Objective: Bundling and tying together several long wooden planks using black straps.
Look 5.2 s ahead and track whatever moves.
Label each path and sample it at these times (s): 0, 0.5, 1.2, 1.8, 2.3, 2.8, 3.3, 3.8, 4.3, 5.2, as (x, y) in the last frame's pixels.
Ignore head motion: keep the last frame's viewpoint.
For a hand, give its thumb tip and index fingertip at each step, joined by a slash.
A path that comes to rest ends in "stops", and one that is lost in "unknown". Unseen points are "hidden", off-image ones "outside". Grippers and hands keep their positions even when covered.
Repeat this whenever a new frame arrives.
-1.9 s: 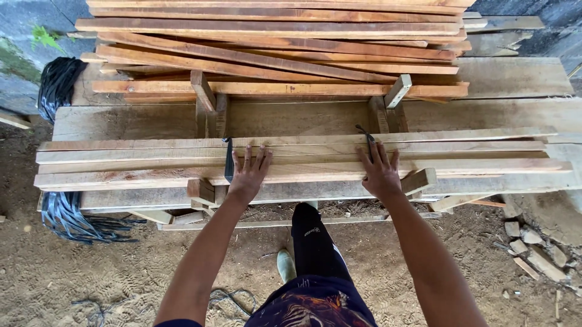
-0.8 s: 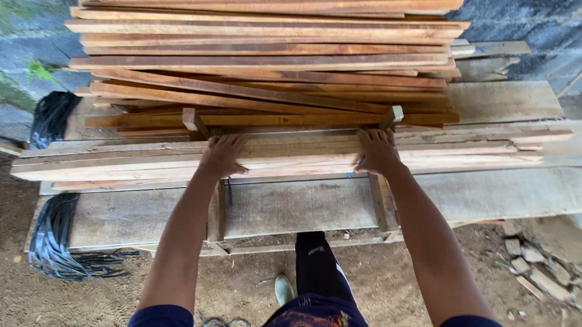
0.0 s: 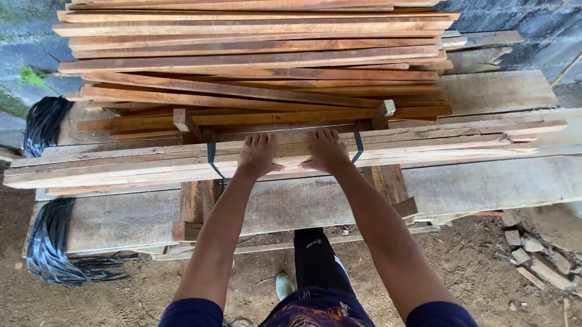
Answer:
left hand: (276, 171)/(271, 138) (278, 173)/(272, 142) (235, 175)/(232, 142) (235, 174)/(231, 142) (273, 170)/(267, 137) (323, 164)/(321, 134) (351, 160)/(338, 128) (384, 162)/(383, 134) stops
right hand: (304, 166)/(310, 135) (305, 166)/(311, 139) (326, 161)/(330, 133) (327, 160)/(331, 133) (328, 159)/(333, 132) (380, 159)/(374, 128) (440, 154)/(443, 122) (447, 158)/(437, 128) (447, 157)/(444, 131) (439, 157)/(445, 130)

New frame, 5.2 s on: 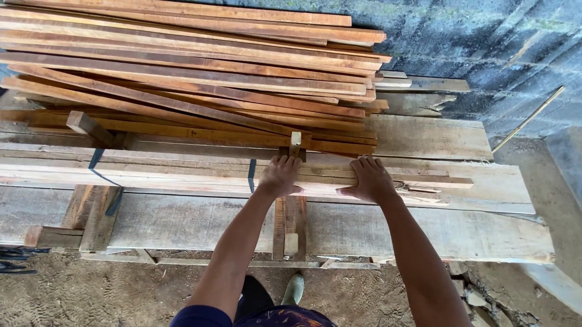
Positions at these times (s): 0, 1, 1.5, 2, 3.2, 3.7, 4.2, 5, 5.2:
strapped bundle of pale wooden planks: (175, 170) (200, 172) (193, 174) (191, 171) (189, 169) (164, 169) (137, 173) stops
left hand: (297, 191)/(296, 164) (173, 189)/(170, 155) (166, 189)/(164, 156) (163, 188)/(160, 156) (126, 181)/(115, 142) (19, 181)/(5, 146) (12, 182)/outside outside outside
right hand: (341, 194)/(353, 167) (231, 196)/(238, 157) (222, 190)/(230, 160) (221, 188)/(231, 160) (172, 185)/(189, 152) (96, 182)/(121, 153) (83, 187)/(103, 155) stops

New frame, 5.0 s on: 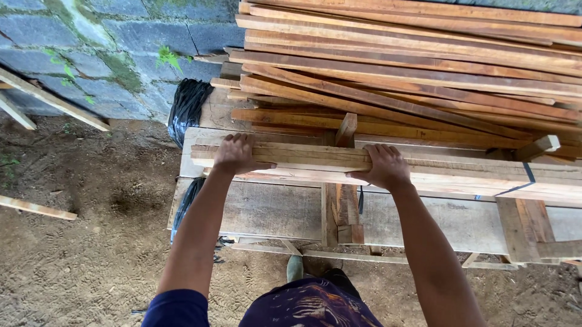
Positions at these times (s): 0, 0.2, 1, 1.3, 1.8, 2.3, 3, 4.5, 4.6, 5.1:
strapped bundle of pale wooden planks: (446, 173) (451, 173) (450, 170) (450, 167) (455, 178) (439, 174) (442, 176) (447, 193) (446, 192) (432, 175)
left hand: (275, 168)/(254, 141) (276, 167)/(255, 141) (272, 148)/(263, 135) (299, 158)/(287, 139) (377, 183)/(363, 154) (409, 188)/(401, 154) (403, 188)/(400, 153) (428, 197)/(395, 171) (427, 192)/(395, 169) (398, 173)/(391, 150)
right hand: (352, 178)/(368, 150) (353, 178)/(369, 151) (339, 173)/(356, 151) (338, 174)/(358, 152) (392, 187)/(395, 155) (480, 194)/(494, 164) (482, 191)/(500, 164) (485, 202)/(482, 174) (484, 200)/(483, 172) (470, 184)/(482, 157)

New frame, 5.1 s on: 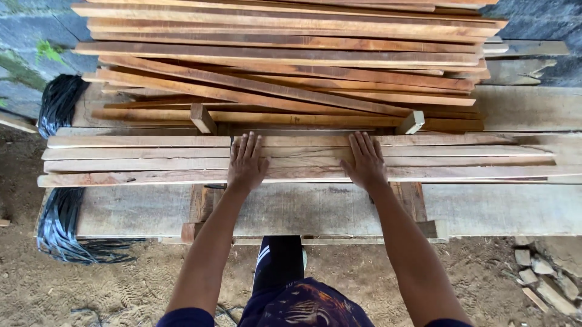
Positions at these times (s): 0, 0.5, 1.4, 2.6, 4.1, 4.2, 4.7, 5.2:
left hand: (268, 159)/(260, 136) (300, 158)/(299, 137) (268, 156)/(262, 134) (270, 149)/(267, 128) (262, 163)/(278, 154) (262, 163)/(279, 155) (254, 174)/(279, 153) (254, 177)/(281, 143)
right hand: (341, 164)/(350, 136) (304, 158)/(310, 137) (344, 157)/(348, 134) (332, 156)/(352, 132) (355, 181)/(347, 155) (355, 181)/(346, 156) (358, 179)/(347, 151) (369, 169)/(348, 143)

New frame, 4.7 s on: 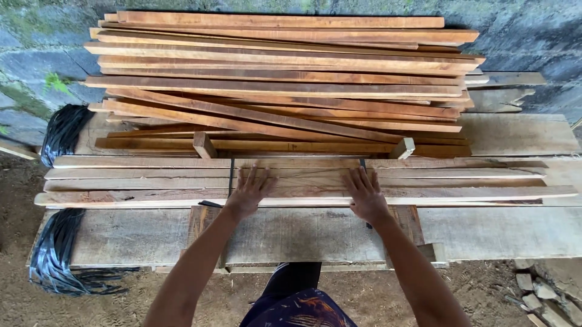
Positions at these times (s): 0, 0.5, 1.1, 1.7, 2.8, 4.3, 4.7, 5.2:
strapped bundle of pale wooden planks: (298, 182) (298, 181) (301, 168) (302, 168) (298, 165) (287, 164) (286, 164) (277, 166)
left hand: (252, 197)/(276, 175) (252, 199)/(278, 166) (254, 176)/(264, 147) (290, 184)/(292, 147) (285, 179)/(283, 152) (143, 177)/(122, 148) (141, 177)/(130, 149) (48, 136)/(57, 128)
right hand: (355, 200)/(343, 173) (365, 191)/(344, 166) (367, 179)/(356, 155) (319, 182)/(324, 150) (313, 177)/(321, 149) (157, 177)/(170, 149) (148, 176)/(168, 151) (144, 176)/(159, 147)

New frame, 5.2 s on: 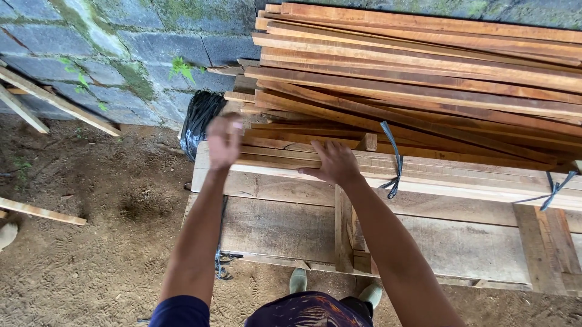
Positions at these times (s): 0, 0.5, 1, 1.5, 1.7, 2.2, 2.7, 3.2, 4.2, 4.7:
strapped bundle of pale wooden planks: (475, 181) (470, 178) (471, 176) (474, 176) (471, 184) (472, 185) (472, 187) (464, 185) (461, 183) (456, 190)
left hand: (239, 125)/(242, 117) (209, 135)/(213, 133) (225, 130)/(221, 136) (283, 141)/(279, 138) (282, 142)/(275, 140) (291, 152)/(287, 139) (371, 195)/(369, 160) (432, 196)/(439, 159) (428, 195)/(418, 166) (423, 203)/(416, 171)
right hand: (302, 173)/(316, 145) (287, 174)/(308, 146) (276, 168)/(300, 144) (292, 161)/(297, 142) (298, 177)/(299, 140) (339, 181)/(339, 152) (402, 197)/(407, 159) (493, 204)/(506, 166) (488, 202)/(506, 173) (487, 211)/(500, 183)

